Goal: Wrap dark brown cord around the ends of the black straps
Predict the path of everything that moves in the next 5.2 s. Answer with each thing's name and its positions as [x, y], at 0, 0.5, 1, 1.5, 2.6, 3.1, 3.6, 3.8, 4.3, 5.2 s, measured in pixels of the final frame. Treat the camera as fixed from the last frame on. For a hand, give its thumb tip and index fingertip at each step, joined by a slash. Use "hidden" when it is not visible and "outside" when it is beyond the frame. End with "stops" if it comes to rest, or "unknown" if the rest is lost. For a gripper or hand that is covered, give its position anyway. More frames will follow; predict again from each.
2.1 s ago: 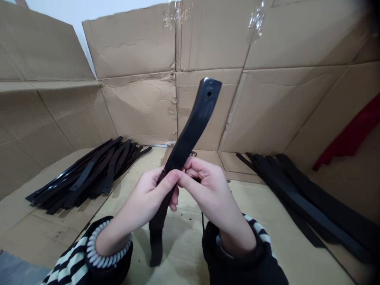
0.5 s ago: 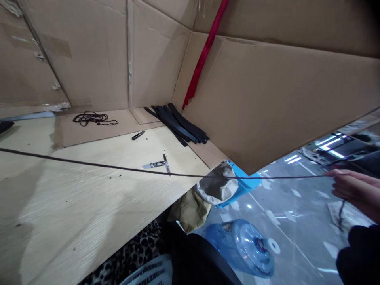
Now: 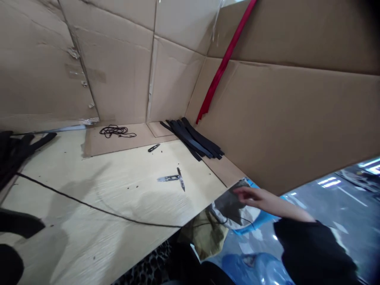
curved black strap: hidden [17, 146] [23, 147] [40, 149] [71, 156] [83, 167] [97, 171] [95, 172] [97, 171] [108, 171]
dark brown cord: [119, 217] [84, 225] [77, 217] [88, 214] [101, 218] [104, 220] [112, 226] stops
black-handled thread snips: [169, 178] [166, 175] [156, 167] [127, 170] [139, 153] [133, 161] [133, 168] [130, 170] [129, 165] [137, 165]
right hand: [241, 198]/[232, 194] [171, 177]/[167, 177] [155, 167]/[155, 169] [67, 171]/[81, 183] [113, 161]/[112, 155] [100, 174]/[97, 171] [92, 193]/[100, 173] [84, 190]/[99, 176] [79, 184]/[106, 175] [94, 189]/[108, 181]

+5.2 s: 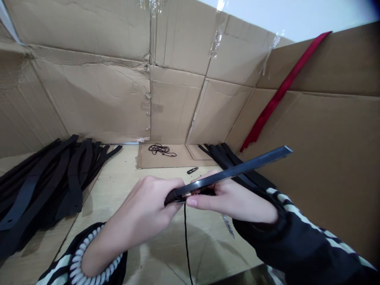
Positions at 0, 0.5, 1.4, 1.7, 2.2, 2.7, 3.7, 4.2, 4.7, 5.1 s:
curved black strap: [180, 192] [183, 197] [167, 184] [171, 191] [178, 198] [180, 202] [182, 202] [161, 180] [170, 189] [175, 194]
dark brown cord: [187, 245] [187, 248] [180, 241] [182, 244] [186, 252] [187, 254] [186, 255] [178, 244] [182, 249] [184, 252]
black-handled thread snips: [199, 192] [198, 199] [209, 208] [207, 197] [204, 204] [202, 205] [202, 205] [214, 206] [199, 195] [194, 200]
left hand: [178, 198]/[179, 205] [179, 203]/[177, 210] [179, 190]/[172, 197] [184, 201]/[172, 207] [188, 212]/[184, 214] [187, 217]/[186, 217] [192, 212]/[184, 217] [175, 193]/[169, 196] [185, 206]/[171, 209] [191, 213]/[182, 211]
right hand: [185, 208]/[187, 203] [190, 213]/[208, 213] [198, 215]/[222, 214] [192, 209]/[203, 208] [189, 218]/[177, 205] [187, 217]/[181, 218] [191, 214]/[184, 215] [201, 218]/[221, 217] [185, 208]/[192, 198] [182, 212]/[171, 197]

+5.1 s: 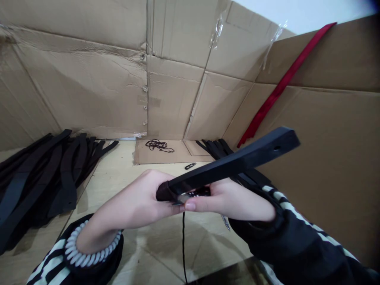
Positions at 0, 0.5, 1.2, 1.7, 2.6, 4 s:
curved black strap: [173, 188] [174, 190] [178, 196] stops
black-handled thread snips: [194, 195] [195, 195] [198, 200] [194, 198] [198, 201] [196, 201]
left hand: [190, 208]/[181, 206] [183, 204]/[183, 206] [181, 209]/[182, 213] [182, 204]/[180, 210] [180, 205]/[179, 212] [184, 214]/[184, 217]
right hand: [181, 207]/[170, 191] [179, 207]/[167, 192] [185, 215]/[172, 205] [181, 209]/[168, 196] [186, 208]/[191, 209] [182, 212]/[166, 208]

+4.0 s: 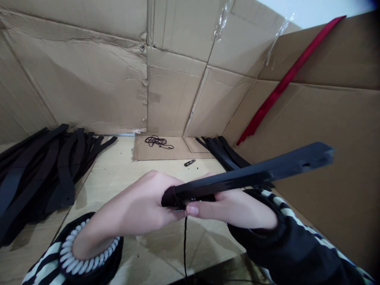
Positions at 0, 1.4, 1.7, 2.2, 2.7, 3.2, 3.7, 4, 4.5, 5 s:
curved black strap: [179, 194] [178, 190] [174, 179] [175, 177] [176, 179] [172, 174] [156, 154] [155, 153] [168, 167] [174, 171]
dark brown cord: [185, 248] [184, 244] [184, 238] [184, 235] [182, 236] [181, 232] [172, 211] [177, 215] stops
black-handled thread snips: [198, 199] [205, 197] [219, 200] [208, 191] [205, 189] [215, 191] [174, 229] [173, 223] [179, 222] [179, 222]
left hand: [185, 212]/[185, 215] [185, 202]/[177, 209] [184, 189]/[170, 195] [177, 184]/[176, 189] [178, 185]/[180, 190] [177, 181]/[173, 186] [160, 160]/[155, 163] [163, 156]/[154, 162] [181, 168]/[171, 175] [181, 176]/[176, 177]
right hand: [183, 211]/[166, 206] [191, 204]/[181, 197] [201, 203]/[214, 201] [192, 191]/[209, 193] [189, 187]/[209, 195] [198, 190]/[216, 193] [175, 223]/[175, 225] [175, 219]/[176, 220] [190, 180]/[190, 171] [182, 176]/[182, 177]

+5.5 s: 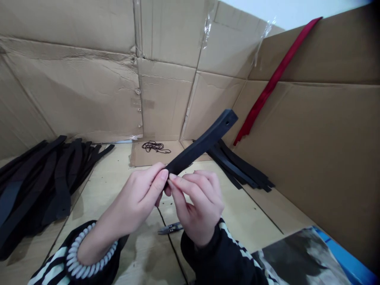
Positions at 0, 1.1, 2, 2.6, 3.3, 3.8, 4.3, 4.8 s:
curved black strap: [169, 172] [157, 170] [164, 176] [162, 171] stops
flat metal tool: hidden [217, 191] [203, 208] [190, 162] [184, 161] [198, 168] [181, 165] [192, 162]
left hand: [167, 172]/[163, 193] [155, 166]/[162, 180] [162, 170]/[162, 196] [157, 165]/[161, 192] [160, 162]/[163, 189] [157, 162]/[160, 190] stops
right hand: [173, 180]/[172, 177] [216, 191]/[216, 192] [199, 214]/[189, 217] [191, 161]/[199, 159] [185, 157]/[191, 159] [198, 164]/[204, 166] [181, 162]/[186, 166] [195, 158]/[197, 161]

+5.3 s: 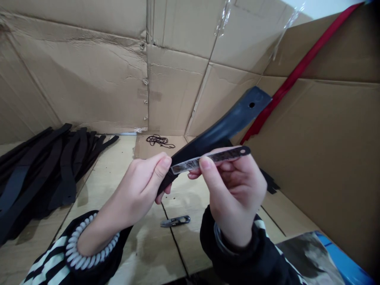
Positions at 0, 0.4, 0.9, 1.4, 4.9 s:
curved black strap: [173, 165] [173, 161] [175, 166] [175, 164] [174, 176]
flat metal tool: [210, 160] [206, 156] [221, 159] [214, 160] hidden
left hand: [171, 156]/[170, 188] [172, 154]/[170, 183] [171, 156]/[170, 187] [174, 156]/[171, 186] [171, 154]/[196, 169]
right hand: [200, 158]/[205, 161] [200, 154]/[205, 156] [214, 155]/[217, 160] [204, 158]/[211, 162] unknown

